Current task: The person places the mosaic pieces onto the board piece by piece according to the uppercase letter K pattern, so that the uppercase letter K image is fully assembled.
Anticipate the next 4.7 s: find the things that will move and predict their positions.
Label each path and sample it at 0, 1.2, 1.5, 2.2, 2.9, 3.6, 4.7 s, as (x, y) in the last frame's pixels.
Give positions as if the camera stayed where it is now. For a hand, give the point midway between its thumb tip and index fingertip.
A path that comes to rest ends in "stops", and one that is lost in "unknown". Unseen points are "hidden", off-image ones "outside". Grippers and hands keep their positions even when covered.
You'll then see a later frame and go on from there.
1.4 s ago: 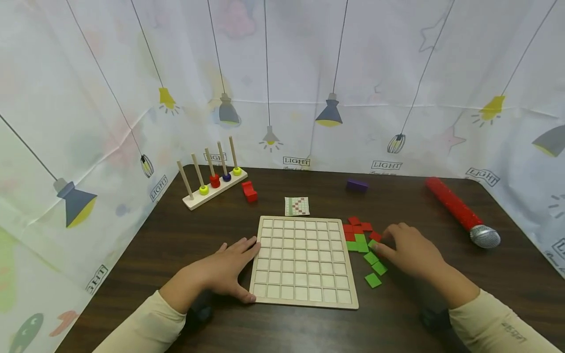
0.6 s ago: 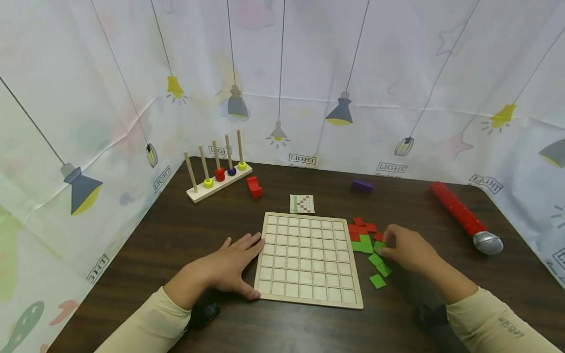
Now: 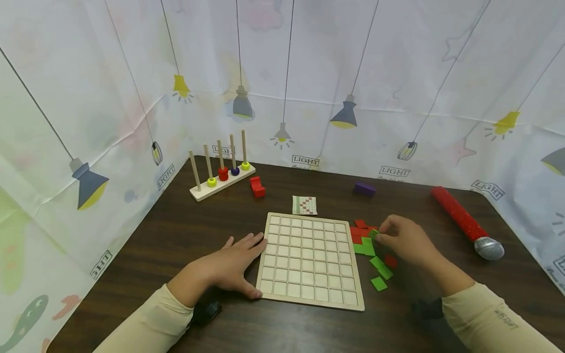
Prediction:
green square tile: (374, 235) (285, 220) stops
green square tile: (376, 262) hidden hidden hidden (375, 261) (369, 253) (298, 233)
right hand: (384, 234) (298, 216) (297, 217) (332, 216) (383, 257) (377, 251) (310, 229)

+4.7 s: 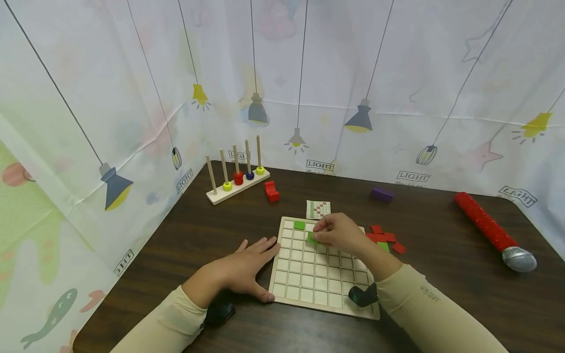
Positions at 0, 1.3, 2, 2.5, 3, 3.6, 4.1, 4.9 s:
green square tile: (312, 237) (298, 234) stops
green square tile: (382, 246) (382, 246) (382, 246) (382, 246) (384, 248) (386, 249) (384, 244) (314, 242)
right hand: (324, 233) (313, 232) (366, 234) (388, 245) (392, 248) (396, 249) (393, 243) (328, 238)

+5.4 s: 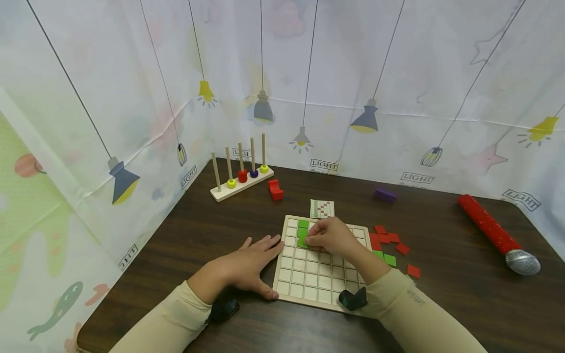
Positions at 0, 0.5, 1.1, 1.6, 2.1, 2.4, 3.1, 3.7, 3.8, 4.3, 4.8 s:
green square tile: (389, 260) (389, 260) (389, 260) (389, 260) (389, 260) (389, 258) (389, 250) (342, 249) (331, 249) (304, 252) (300, 253)
right hand: (316, 239) (313, 239) (337, 238) (382, 240) (400, 252) (397, 257) (398, 248) (354, 244) (342, 244) (317, 247) (312, 247)

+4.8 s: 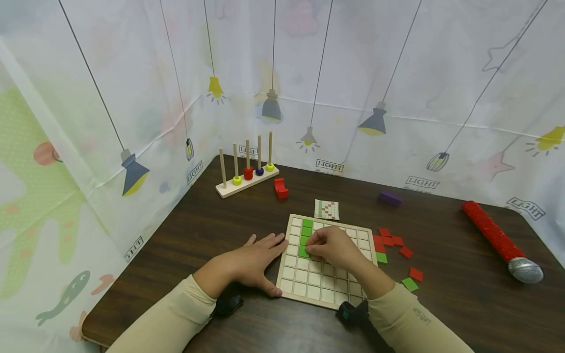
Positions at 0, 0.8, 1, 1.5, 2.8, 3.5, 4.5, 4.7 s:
green square tile: (381, 258) (381, 258) (381, 258) (381, 258) (378, 252) (316, 260) (302, 263) (302, 263)
right hand: (315, 247) (336, 246) (352, 247) (387, 251) (387, 249) (329, 255) (314, 258) (315, 258)

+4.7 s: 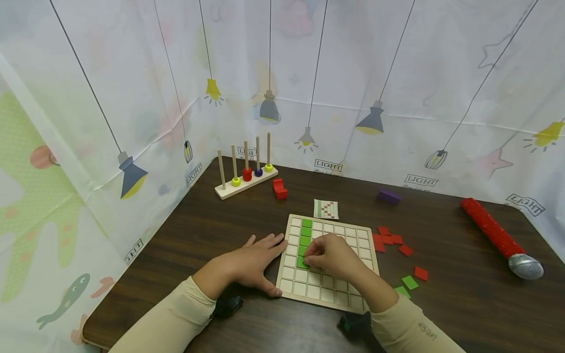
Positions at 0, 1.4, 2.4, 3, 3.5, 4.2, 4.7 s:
green square tile: (410, 282) (410, 282) (409, 275) (376, 263) (324, 269) (302, 277) (301, 276)
right hand: (314, 258) (414, 274) (415, 270) (385, 257) (335, 264) (312, 269) (311, 270)

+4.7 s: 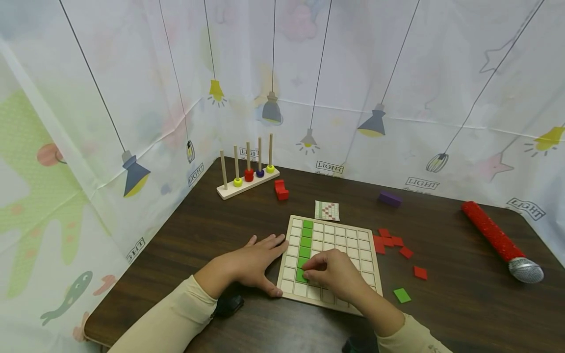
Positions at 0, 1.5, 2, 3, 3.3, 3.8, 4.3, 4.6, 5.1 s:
green square tile: (402, 295) (402, 295) (403, 294) (358, 282) (338, 280) (307, 283) (300, 289) stops
right hand: (311, 270) (404, 286) (409, 291) (370, 278) (351, 277) (320, 279) (312, 283) (312, 283) (349, 261)

